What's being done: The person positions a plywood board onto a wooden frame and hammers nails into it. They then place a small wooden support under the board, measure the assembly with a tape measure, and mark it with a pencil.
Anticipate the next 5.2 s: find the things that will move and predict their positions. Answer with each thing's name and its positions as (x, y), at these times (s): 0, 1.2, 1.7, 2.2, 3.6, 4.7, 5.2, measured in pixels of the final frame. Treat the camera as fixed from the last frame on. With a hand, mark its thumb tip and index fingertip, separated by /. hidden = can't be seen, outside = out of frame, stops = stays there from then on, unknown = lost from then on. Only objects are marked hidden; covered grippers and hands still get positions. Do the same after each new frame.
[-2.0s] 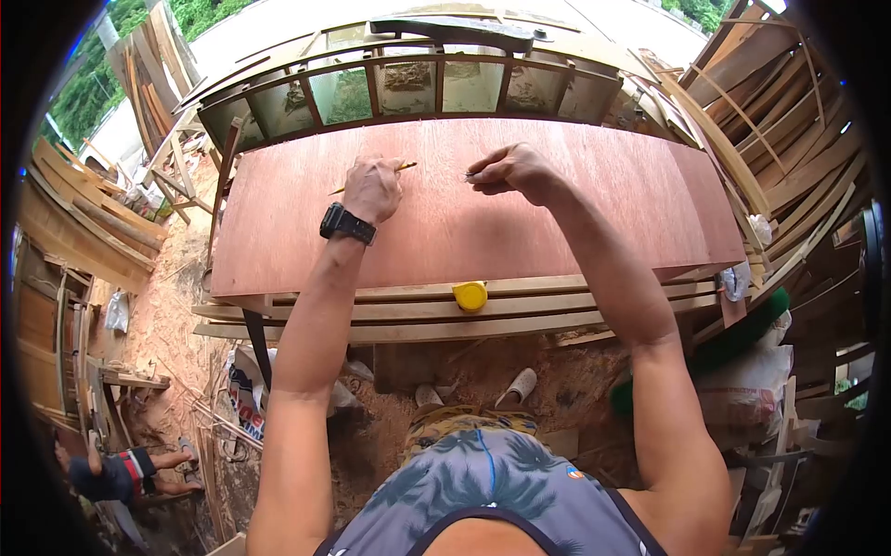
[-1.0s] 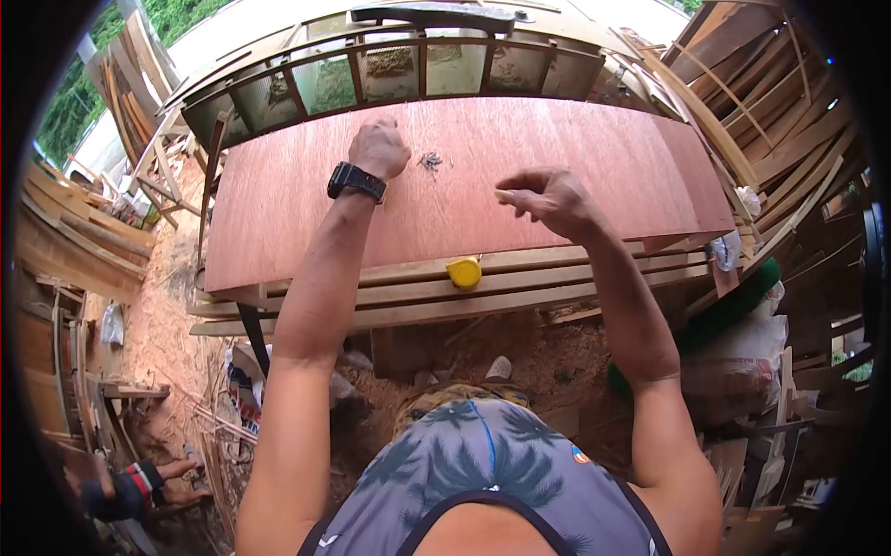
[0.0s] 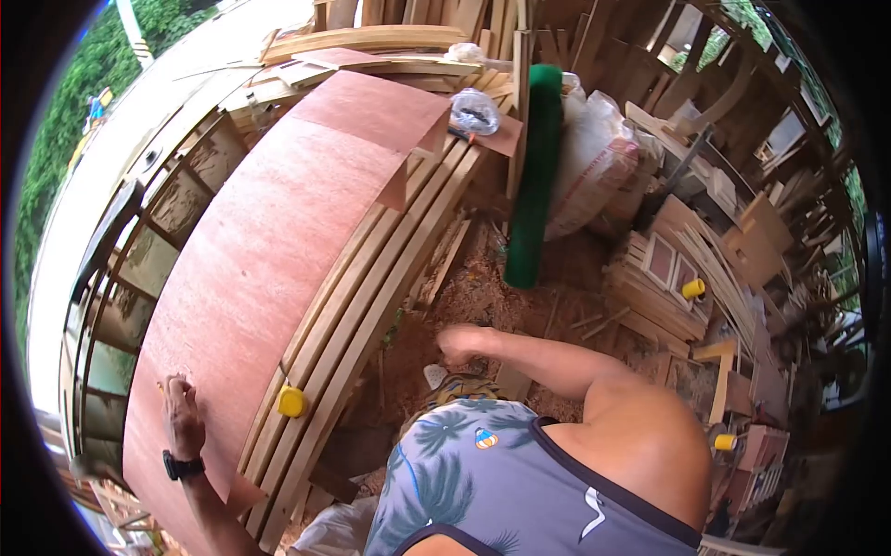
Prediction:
claw hammer with orange and black handle: (465, 136) hidden (437, 62) (438, 186) outside stops
single small nail: hidden hidden (293, 491) (201, 518) (207, 516) stops
left hand: (186, 391)/(185, 389) (364, 435)/(360, 429) (296, 497)/(295, 494) (203, 523)/(202, 519) (206, 521)/(206, 517) stops
right hand: (452, 361)/(457, 356) (446, 117)/(443, 118) (452, 83)/(449, 85) (426, 127)/(414, 129) outside/(233, 544) stops

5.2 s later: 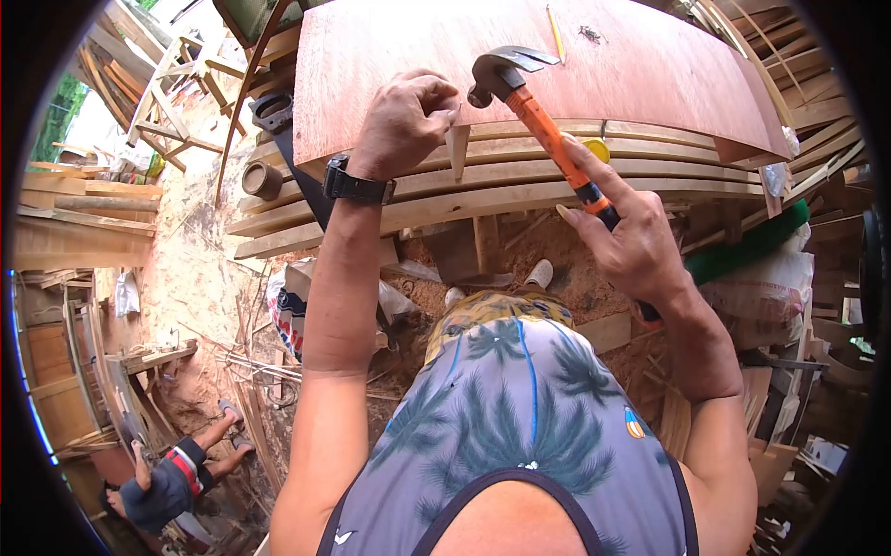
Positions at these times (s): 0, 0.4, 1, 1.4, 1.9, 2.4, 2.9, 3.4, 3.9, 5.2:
claw hammer with orange and black handle: (558, 150) (561, 145) (555, 147) (574, 209) (562, 222) (558, 219) (564, 222) (584, 155) (567, 137) (541, 147)
left hand: (447, 111)/(449, 97) (442, 117)/(433, 80) (454, 134)/(440, 98) (450, 130)/(443, 97) (451, 127)/(444, 98) (451, 128)/(444, 99) (452, 128)/(444, 99) (461, 133)/(444, 98) (460, 132)/(444, 99) (456, 131)/(413, 66)
right hand: (582, 215)/(571, 140) (588, 215)/(578, 139) (582, 213)/(571, 140) (581, 259)/(581, 192) (563, 235)/(562, 191) (555, 237)/(558, 191) (561, 248)/(565, 197) (589, 215)/(596, 143) (577, 198)/(577, 124) (565, 204)/(553, 138)

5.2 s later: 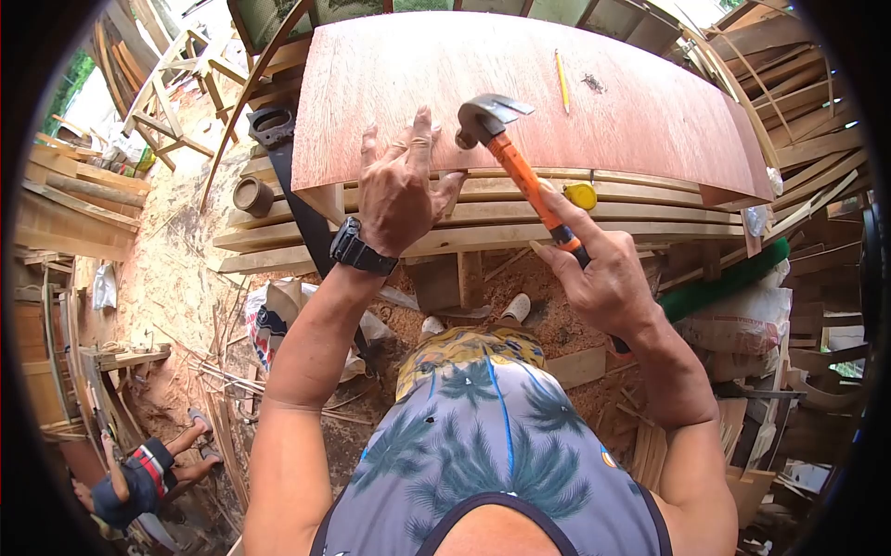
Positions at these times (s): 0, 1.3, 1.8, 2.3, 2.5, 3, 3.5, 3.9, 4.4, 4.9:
yellow pencil: (562, 81) (562, 81) (562, 81) (563, 77) (574, 115) (595, 229) (732, 144) (594, 110) (660, 162) (676, 173)
claw hammer with orange and black handle: (537, 199) (696, 138) (705, 158) stops
yellow tape measure: (581, 196) (589, 196) (611, 221) (585, 252) (576, 253) (569, 272) (597, 284) (673, 272) (649, 225) (655, 210)
left hand: (455, 173)/(420, 105) (602, 215)/(590, 182) (636, 233)/(617, 205) (582, 234)/(594, 228) (572, 234)/(590, 227) (588, 274)/(562, 230) (594, 282)/(587, 274) (652, 248)/(652, 247) (651, 205)/(653, 199) (666, 192)/(658, 176)
right hand: (555, 255)/(550, 191) (700, 157)/(702, 138) (649, 243)/(627, 211) (582, 93)/(571, 67) (560, 78)/(551, 63) (589, 254)/(592, 250) (725, 190)/(720, 176) (624, 164)/(596, 123) (645, 190)/(622, 168) (662, 191)/(640, 175)

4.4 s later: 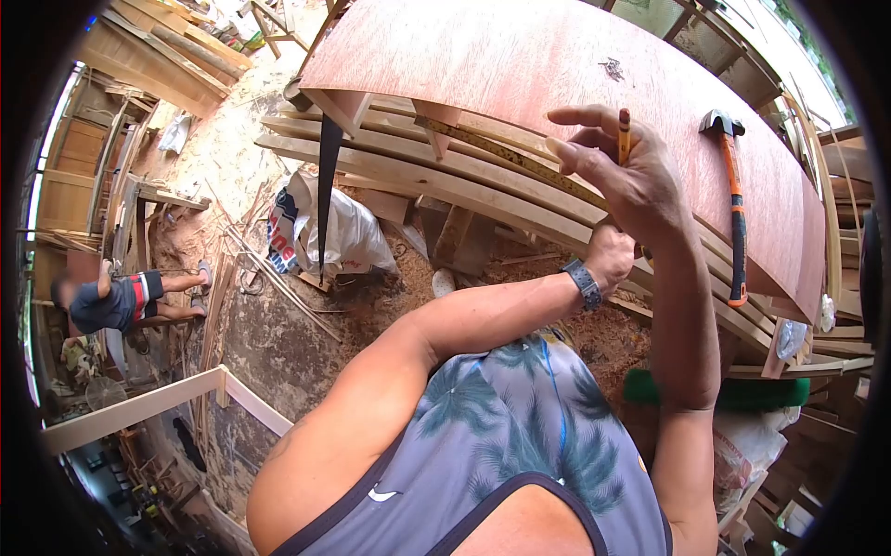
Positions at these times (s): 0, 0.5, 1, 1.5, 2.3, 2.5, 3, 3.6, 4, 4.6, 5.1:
yellow pencil: (624, 140) (641, 159) (674, 185) (677, 179) (664, 183) (664, 184) (658, 181) (634, 162) stops
yellow tape measure: (636, 250) (650, 235) (662, 220) (661, 217) hidden hidden hidden (684, 233) stops
left hand: (641, 223)/(649, 220) (664, 214)/(663, 195) (661, 203)/(668, 198) (661, 197)/(668, 193) (661, 188)/(664, 180) (659, 187)/(662, 180) (663, 198)/(664, 189) (661, 198)/(663, 178) (666, 208)/(670, 182) (669, 204)/(667, 172) (667, 200)/(667, 171)
right hand: (562, 148)/(555, 124) (584, 153)/(574, 137) (701, 133)/(629, 140) (675, 150)/(643, 157) (653, 167)/(637, 172) (650, 169)/(636, 173) (644, 165)/(629, 170) (611, 146)/(600, 155) stops

